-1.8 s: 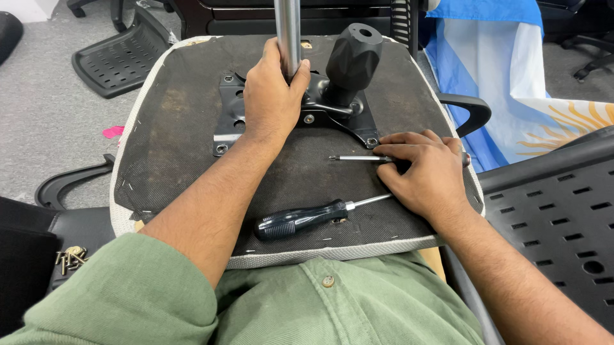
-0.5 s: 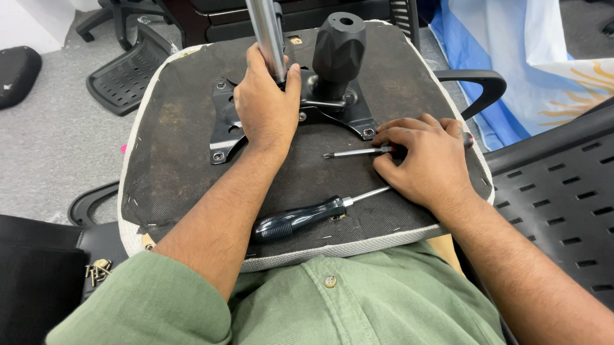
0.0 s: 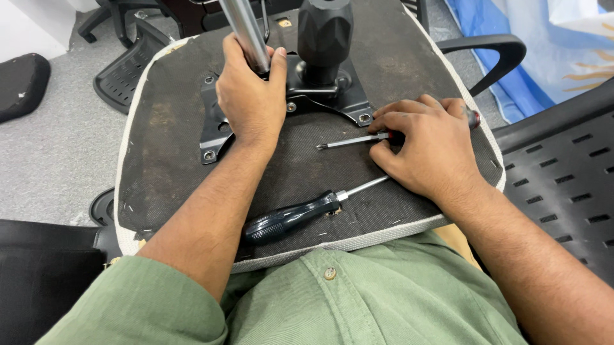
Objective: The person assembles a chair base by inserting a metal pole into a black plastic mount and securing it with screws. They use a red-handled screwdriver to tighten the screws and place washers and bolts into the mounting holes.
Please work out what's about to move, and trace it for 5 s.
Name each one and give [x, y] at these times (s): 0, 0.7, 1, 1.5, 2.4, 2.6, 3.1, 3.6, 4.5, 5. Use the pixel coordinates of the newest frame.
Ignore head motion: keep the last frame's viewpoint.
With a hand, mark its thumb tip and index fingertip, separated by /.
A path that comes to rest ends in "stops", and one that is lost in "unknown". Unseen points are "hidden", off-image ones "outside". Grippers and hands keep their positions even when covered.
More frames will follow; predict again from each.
red and black screwdriver: [398, 134] [382, 115] [380, 115] [391, 117] [408, 128] [402, 119] [403, 112] [393, 104] [390, 48] [390, 60]
left hand: [280, 52]/[255, 43] [279, 54]/[253, 40] [278, 57]/[255, 41] [278, 55]/[260, 52] [279, 58]/[262, 52] [278, 60]/[263, 53] [282, 61]/[268, 50] [281, 60]/[264, 51] [277, 57]/[262, 53] [275, 54]/[259, 48]
right hand: [381, 148]/[379, 133] [366, 121]/[358, 111] [363, 122]/[355, 109] [365, 126]/[356, 112] [396, 121]/[374, 110] [391, 109]/[377, 104] [388, 93]/[380, 92] [391, 98]/[376, 86] [419, 37]/[375, 54] [372, 82]/[367, 47]

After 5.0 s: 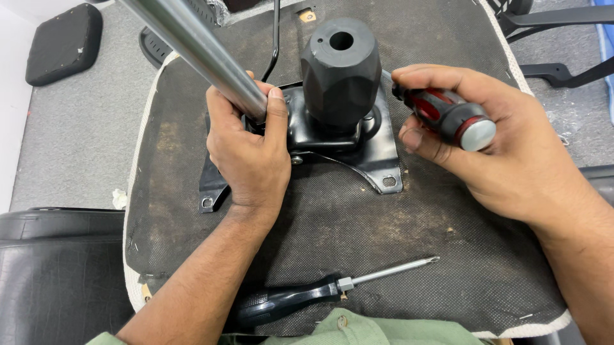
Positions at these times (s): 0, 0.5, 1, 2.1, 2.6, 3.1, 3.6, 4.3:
red and black screwdriver: [436, 108] [430, 107] [427, 109] [382, 167] [354, 181] [352, 172] [356, 170] [357, 168]
black chair mount with metal pole and knob: [290, 125] [290, 124] [291, 125] [279, 122] [274, 127] [256, 123] stops
left hand: [275, 90]/[253, 83] [273, 90]/[254, 84] [276, 90]/[254, 84] [270, 96]/[227, 74] [271, 106]/[229, 81] [249, 97]/[210, 74] [258, 92]/[216, 69] [251, 88]/[208, 63]
right hand: [406, 140]/[402, 85] [398, 141]/[397, 82] [394, 143]/[392, 83] [373, 212]/[372, 185] [345, 223]/[343, 194] [352, 226]/[345, 195] [358, 223]/[348, 192] [360, 222]/[339, 176]

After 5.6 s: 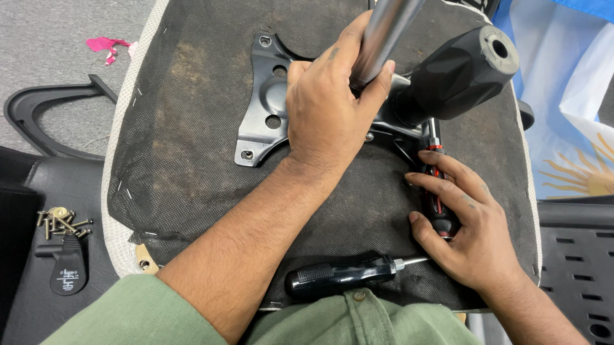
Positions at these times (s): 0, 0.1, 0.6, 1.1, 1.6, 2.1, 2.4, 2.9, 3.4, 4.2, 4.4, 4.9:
red and black screwdriver: [436, 175] [437, 175] [436, 175] [436, 173] [437, 175] [437, 176] [439, 180] [447, 178] [445, 177] [388, 175] [360, 172] [345, 161]
black chair mount with metal pole and knob: [374, 101] [374, 101] [374, 100] [374, 99] [375, 99] [376, 100] [378, 105] [382, 105] [383, 101] [373, 87] stops
left hand: [391, 67]/[367, 16] [392, 67]/[368, 15] [392, 67]/[368, 15] [392, 65]/[368, 12] [395, 68]/[366, 14] [395, 75]/[372, 17] [398, 90]/[370, 24] [386, 107]/[369, 37] [381, 113]/[360, 40] [350, 122]/[335, 75] [328, 129]/[322, 97] [295, 179]/[292, 156]
right hand: [417, 220]/[413, 177] [417, 220]/[413, 177] [416, 219]/[413, 177] [419, 216]/[414, 176] [419, 217]/[415, 178] [419, 219]/[417, 180] [412, 227]/[418, 184] [420, 244]/[434, 184] [424, 217]/[411, 185] [369, 203]/[362, 162] [343, 204]/[337, 166] [327, 189]/[323, 147]

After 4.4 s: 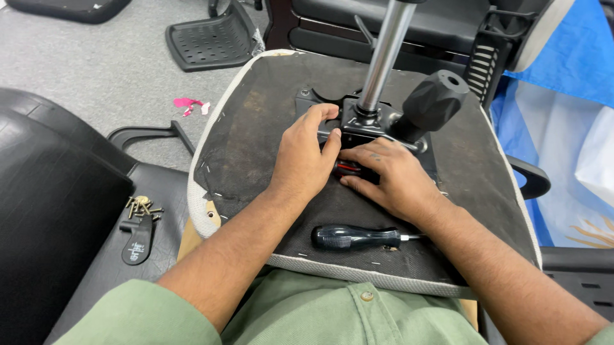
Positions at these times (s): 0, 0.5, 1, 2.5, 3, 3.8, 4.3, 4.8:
red and black screwdriver: [360, 170] [349, 162] stops
black plastic lever paddle: [137, 241] [137, 241] [137, 241] hidden [150, 223] hidden hidden hidden
left hand: [337, 129]/[334, 110] [313, 162]/[312, 144] [299, 168]/[296, 150] [173, 188]/[159, 175] [162, 230]/[144, 211] [159, 242]/[152, 220] [163, 231]/[147, 218] [156, 228]/[144, 210]
right hand: [346, 184]/[342, 156] [335, 174]/[333, 142] [332, 171]/[332, 135] [330, 168]/[329, 137] stops

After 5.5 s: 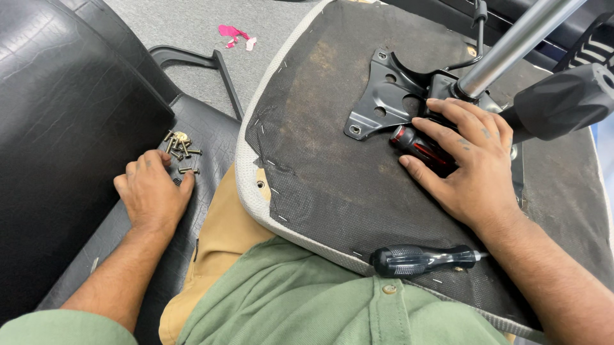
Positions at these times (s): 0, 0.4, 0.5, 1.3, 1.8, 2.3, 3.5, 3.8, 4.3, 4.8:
bunch of brass bolts: [179, 148] [179, 148] [179, 148] [179, 148] [181, 146] [181, 148] [187, 154] [184, 150] [160, 150] [181, 143]
left hand: [191, 174]/[167, 159] [189, 178]/[183, 169] [187, 178]/[178, 169] [190, 177]/[183, 172] [173, 152]/[173, 138] [188, 153]/[176, 147] [195, 163]/[195, 149] [192, 153]/[186, 150] [147, 134]/[164, 142] [191, 148]/[186, 135]

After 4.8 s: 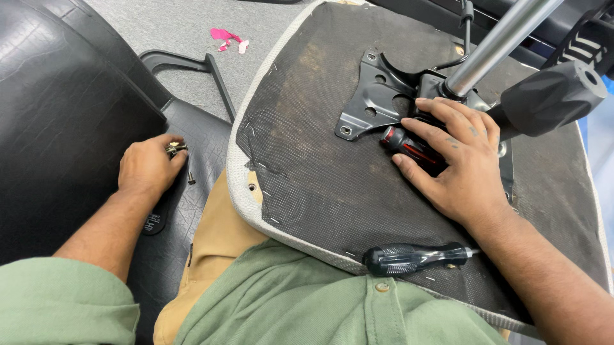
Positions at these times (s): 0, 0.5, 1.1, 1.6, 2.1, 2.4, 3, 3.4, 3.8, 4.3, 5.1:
bunch of brass bolts: [175, 149] [173, 145] [214, 95] [384, 130] [426, 140] [445, 162] [447, 173] [450, 175] [455, 169] [403, 139] [327, 95]
single brass bolt: hidden hidden hidden hidden hidden hidden [484, 187] [542, 193] [541, 194] [539, 194] [390, 117]
left hand: [185, 153]/[179, 141] [183, 143]/[176, 144] [205, 81]/[224, 95] [394, 106]/[392, 131] [450, 149]/[440, 159] [469, 178]/[445, 189] [480, 186]/[449, 200] [478, 190]/[457, 193] [489, 184]/[469, 182] [371, 104]/[369, 117] [333, 99]/[334, 98]
right hand: [399, 160]/[406, 125] [400, 161]/[407, 126] [402, 165]/[408, 130] [415, 177]/[420, 140] [441, 178]/[449, 146] [467, 181]/[475, 147] [493, 194]/[498, 182] [560, 195]/[558, 187] [555, 198]/[553, 187] [547, 196]/[548, 187] [395, 121]/[395, 104]

